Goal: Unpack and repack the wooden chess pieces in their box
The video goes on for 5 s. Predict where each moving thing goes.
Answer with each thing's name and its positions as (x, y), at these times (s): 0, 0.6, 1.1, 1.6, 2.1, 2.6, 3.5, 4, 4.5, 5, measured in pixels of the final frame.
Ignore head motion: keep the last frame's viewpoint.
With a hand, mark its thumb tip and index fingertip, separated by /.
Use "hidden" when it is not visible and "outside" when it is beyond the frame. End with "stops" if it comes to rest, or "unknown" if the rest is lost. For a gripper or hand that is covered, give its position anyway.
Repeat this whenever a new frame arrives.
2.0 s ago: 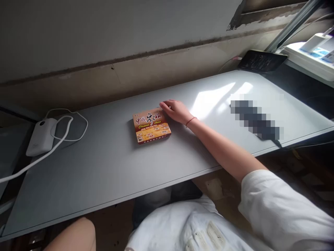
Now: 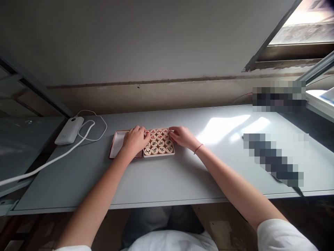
round wooden chess piece: hidden hidden hidden hidden (158, 138) (163, 133) (173, 124) stops
round wooden chess piece: hidden hidden hidden hidden (157, 133) (155, 130) (178, 123) (178, 123) (178, 125) (176, 119)
left hand: (147, 134)/(144, 134) (148, 135)/(148, 136) (148, 136)/(150, 134) (150, 137)/(150, 138) (162, 135)/(161, 134) (155, 131)/(155, 127) (152, 134)/(154, 129) (151, 133)/(154, 131) (151, 133)/(153, 131) (148, 135)/(149, 139)
right hand: (171, 134)/(169, 137) (171, 135)/(167, 137) (171, 135)/(167, 138) (171, 135)/(167, 136) (160, 138)/(156, 131) (176, 124)/(177, 123) (178, 125)/(179, 125) (178, 126)/(180, 126) (181, 129)/(181, 127) (176, 121)/(179, 117)

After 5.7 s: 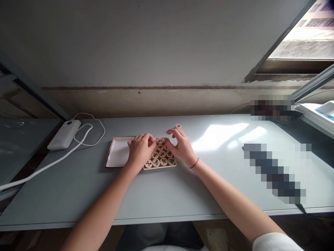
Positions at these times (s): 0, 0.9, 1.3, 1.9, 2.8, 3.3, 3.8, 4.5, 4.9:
round wooden chess piece: hidden (159, 137) (184, 125) stops
round wooden chess piece: hidden hidden hidden hidden (161, 139) (190, 129) stops
round wooden chess piece: hidden hidden hidden hidden (159, 136) (153, 132) (166, 136) (189, 126) (189, 126)
left hand: (155, 140)/(153, 142) (161, 142)/(160, 134) (163, 144)/(164, 134) (157, 142)/(160, 137) (162, 138)/(161, 138) (156, 136)/(153, 128) (163, 143)/(163, 135) (158, 142)/(161, 136) (165, 140)/(162, 146)
right hand: (167, 139)/(166, 135) (174, 133)/(175, 132) (184, 126)/(184, 125) (184, 130)/(184, 128) (163, 144)/(160, 137) (190, 128)/(191, 129) (168, 138)/(168, 135) (190, 130)/(189, 126) (172, 138)/(168, 137)

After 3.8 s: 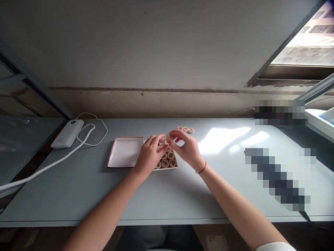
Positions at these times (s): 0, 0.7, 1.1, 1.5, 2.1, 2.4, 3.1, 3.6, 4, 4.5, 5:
round wooden chess piece: (169, 137) (191, 128) (191, 129) (191, 129) (191, 129) (191, 129) (191, 129) (191, 129) (191, 129) (191, 129) hidden
round wooden chess piece: hidden hidden hidden (168, 139) (197, 131) (196, 132) (196, 132) (196, 132) (196, 132) (196, 132) hidden
round wooden chess piece: hidden hidden hidden (167, 136) (155, 132) (166, 138) (197, 129) stops
round wooden chess piece: hidden hidden hidden hidden hidden hidden hidden hidden hidden (162, 142) (179, 137)
round wooden chess piece: hidden hidden hidden hidden hidden hidden hidden hidden hidden (159, 140) (151, 133)
left hand: (165, 145)/(165, 137) (160, 143)/(163, 137) (166, 142)/(164, 147) (168, 137)/(167, 137) (158, 135)/(155, 128) (166, 143)/(167, 138) (161, 142)/(164, 136) (150, 142)/(152, 147) (149, 150)/(152, 153) (163, 143)/(162, 140) (153, 137)/(153, 129)
right hand: (170, 139)/(170, 136) (191, 133)/(190, 128) (174, 140)/(170, 139) (171, 142)/(168, 135) (197, 131)/(197, 132) (169, 141)/(169, 138) (197, 134)/(196, 130) (188, 131)/(186, 129) (172, 142)/(169, 141) (165, 145)/(163, 141) (179, 134)/(180, 136)

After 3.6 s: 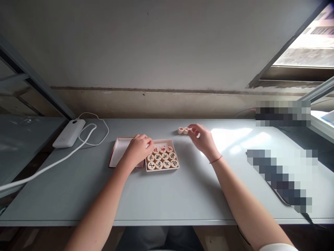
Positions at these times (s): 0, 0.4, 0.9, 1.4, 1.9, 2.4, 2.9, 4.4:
round wooden chess piece: hidden hidden (164, 143) (180, 137) stops
round wooden chess piece: hidden hidden (161, 140) (152, 133) (180, 133) stops
left hand: (151, 142)/(153, 147) (150, 150)/(153, 153) (165, 144)/(163, 140) (155, 137)/(154, 129) (158, 143)/(161, 138) (151, 146)/(153, 144) (151, 147)/(153, 145) (154, 146)/(156, 153)
right hand: (190, 132)/(187, 130) (173, 142)/(170, 141) (167, 146)/(164, 141) (180, 134)/(181, 136) (180, 135)/(180, 135) (182, 139)/(180, 136) (185, 139)/(182, 136) (187, 138)/(188, 136)

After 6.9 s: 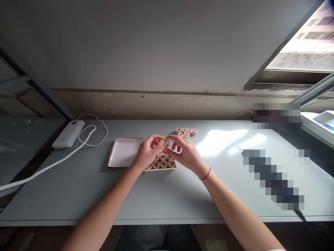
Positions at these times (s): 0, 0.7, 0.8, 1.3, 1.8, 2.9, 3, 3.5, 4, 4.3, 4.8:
round wooden chess piece: (166, 142) (192, 137) (191, 138) (191, 138) (191, 138) hidden hidden hidden hidden hidden hidden
round wooden chess piece: (163, 139) (164, 140) (166, 142) (194, 136) (193, 135) stops
round wooden chess piece: hidden hidden hidden hidden hidden (170, 138) (186, 132) (198, 137) stops
left hand: (164, 141)/(163, 141) (165, 144)/(163, 138) (166, 147)/(166, 140) (164, 147)/(165, 141) (162, 147)/(165, 143) (165, 140)/(163, 141) (164, 140)/(162, 141) (165, 144)/(166, 140) stops
right hand: (167, 149)/(165, 141) (184, 137)/(186, 138) (172, 144)/(173, 140) (194, 138)/(195, 138) (194, 139)/(193, 137) (174, 143)/(172, 139) (186, 136)/(185, 134) (199, 140)/(198, 137) (198, 136)/(198, 137) (198, 136)/(199, 135) (172, 146)/(168, 144)

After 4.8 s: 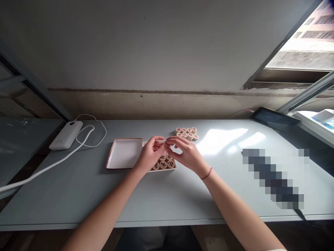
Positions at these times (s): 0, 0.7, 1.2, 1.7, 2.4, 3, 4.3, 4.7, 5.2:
round wooden chess piece: (165, 143) (196, 135) stops
round wooden chess piece: hidden (148, 159) (148, 159) (148, 158) (181, 141) hidden hidden (181, 144) (181, 144)
round wooden chess piece: hidden hidden hidden hidden (150, 137) (165, 143) (162, 144) (186, 138) (182, 142)
left hand: (166, 144)/(164, 140) (149, 146)/(149, 149) (150, 156)/(150, 162) (152, 156)/(150, 156) (156, 139)/(154, 134) (162, 149)/(166, 140) (163, 147)/(166, 144) (162, 143)/(164, 140) (160, 144)/(163, 145)
right hand: (171, 146)/(167, 144) (197, 138)/(197, 137) (166, 150)/(164, 153) (165, 149)/(163, 151) (182, 141)/(181, 139) (170, 147)/(169, 146) (168, 148)/(165, 145) (184, 138)/(185, 139) (181, 144)/(182, 143)

